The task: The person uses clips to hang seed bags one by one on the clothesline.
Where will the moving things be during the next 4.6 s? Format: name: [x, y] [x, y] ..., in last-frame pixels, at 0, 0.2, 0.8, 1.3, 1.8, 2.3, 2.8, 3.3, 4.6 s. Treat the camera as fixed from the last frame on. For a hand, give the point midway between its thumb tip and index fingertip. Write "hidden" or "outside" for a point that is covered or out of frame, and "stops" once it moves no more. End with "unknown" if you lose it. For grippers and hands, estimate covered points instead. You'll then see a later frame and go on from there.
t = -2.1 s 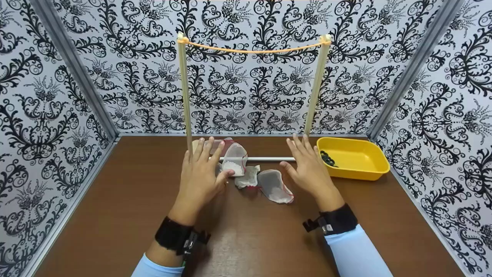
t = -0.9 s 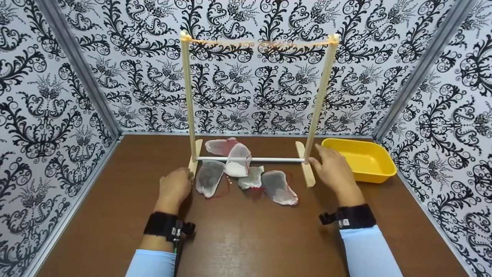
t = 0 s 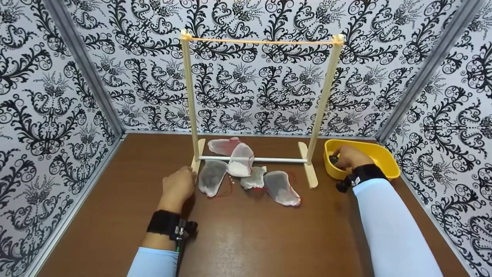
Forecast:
mesh bag of dark seeds: [281, 189] [281, 189] [281, 189] [281, 189] [281, 189] [281, 189] [280, 188] [279, 189] [287, 146]
dark green clip: [334, 159] [334, 159] [316, 151] [264, 159] [254, 167] [251, 169] [247, 169] [242, 169] [235, 164]
left hand: [195, 175] [194, 176] [194, 178] [234, 167] [252, 172] [247, 172] [241, 173] [233, 171] [227, 165]
right hand: [338, 165] [339, 168] [317, 149] [271, 157] [259, 169] [286, 184] [296, 200] [297, 203] [293, 142]

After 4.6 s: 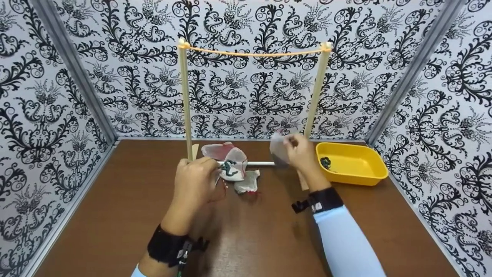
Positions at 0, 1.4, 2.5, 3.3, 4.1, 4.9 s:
mesh bag of dark seeds: [279, 149] [307, 79] [299, 93] stops
dark green clip: [228, 168] [297, 52] [298, 67] stops
left hand: [220, 169] [290, 47] [226, 138] [188, 183] stops
right hand: [285, 146] [314, 65] [308, 79] [333, 99] [332, 172] [333, 172]

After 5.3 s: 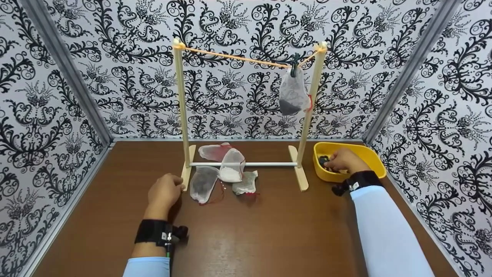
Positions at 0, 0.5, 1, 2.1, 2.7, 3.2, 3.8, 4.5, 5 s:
mesh bag of green seeds: [246, 183] [246, 183] [246, 183] [246, 183] [244, 186] [242, 184] [257, 152] [269, 91] [268, 89]
dark green clip: [328, 165] [332, 149] [296, 150] [232, 172] [220, 167] [216, 168] [212, 167] [219, 163] [244, 66]
left hand: [185, 185] [185, 185] [191, 170] [230, 173] [218, 167] [212, 169] [207, 167] [215, 160] [237, 65]
right hand: [330, 170] [336, 147] [296, 151] [235, 176] [253, 199] [253, 189] [261, 141] [276, 70] [273, 66]

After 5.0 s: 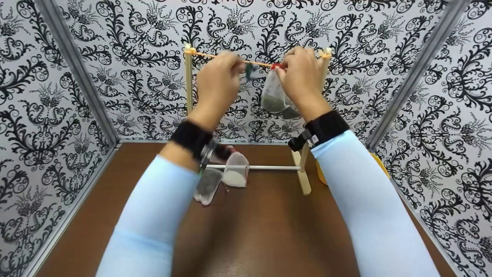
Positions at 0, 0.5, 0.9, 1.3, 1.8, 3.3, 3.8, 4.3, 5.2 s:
mesh bag of green seeds: [273, 93] [272, 93] [271, 94] [273, 96] [269, 105] [265, 108] stops
dark green clip: [249, 71] [265, 65] [266, 70] [269, 77] [267, 89] stops
dark green clip: [343, 175] [343, 175] [343, 175] [343, 175] [343, 175] [343, 175] [340, 175] [340, 164] [263, 169]
left hand: [243, 69] [261, 60] [264, 68] [263, 73] [222, 137] [190, 183] stops
right hand: [278, 71] [277, 69] [277, 70] [277, 74] [277, 83] [333, 162] [345, 179] [341, 165] [266, 166]

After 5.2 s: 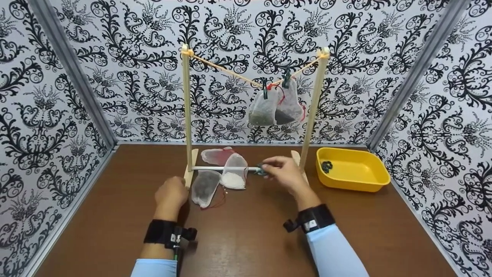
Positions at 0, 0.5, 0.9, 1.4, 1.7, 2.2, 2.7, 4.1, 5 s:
mesh bag of white seeds: [234, 172] [234, 172] [234, 172] [234, 172] [235, 172] [235, 172] [237, 167] [254, 107] [254, 108]
dark green clip: [261, 171] [241, 179] [239, 180] [236, 178] [228, 176] [222, 174] [220, 174] [242, 74] [247, 78]
left hand: [188, 189] [225, 177] [237, 182] [233, 181] [223, 179] [215, 178] [213, 177] [235, 71] [244, 81]
right hand: [264, 167] [246, 177] [244, 178] [245, 175] [249, 168] [247, 166] [242, 156] [257, 88] [257, 89]

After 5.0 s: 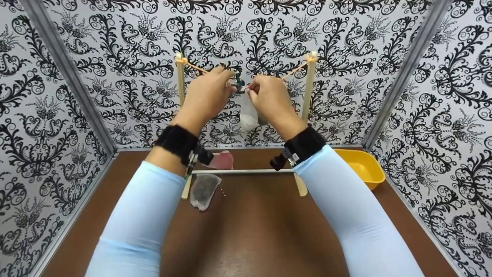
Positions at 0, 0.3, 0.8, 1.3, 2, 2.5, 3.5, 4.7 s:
dark green clip: [239, 83] [241, 93] stops
dark green clip: hidden hidden hidden hidden [321, 166] [321, 167] [318, 165] [309, 151]
left hand: [236, 86] [225, 121] [192, 174] [185, 190] stops
right hand: [250, 93] [249, 97] [252, 102] [293, 113] [327, 172] [325, 175] [323, 165] [312, 151]

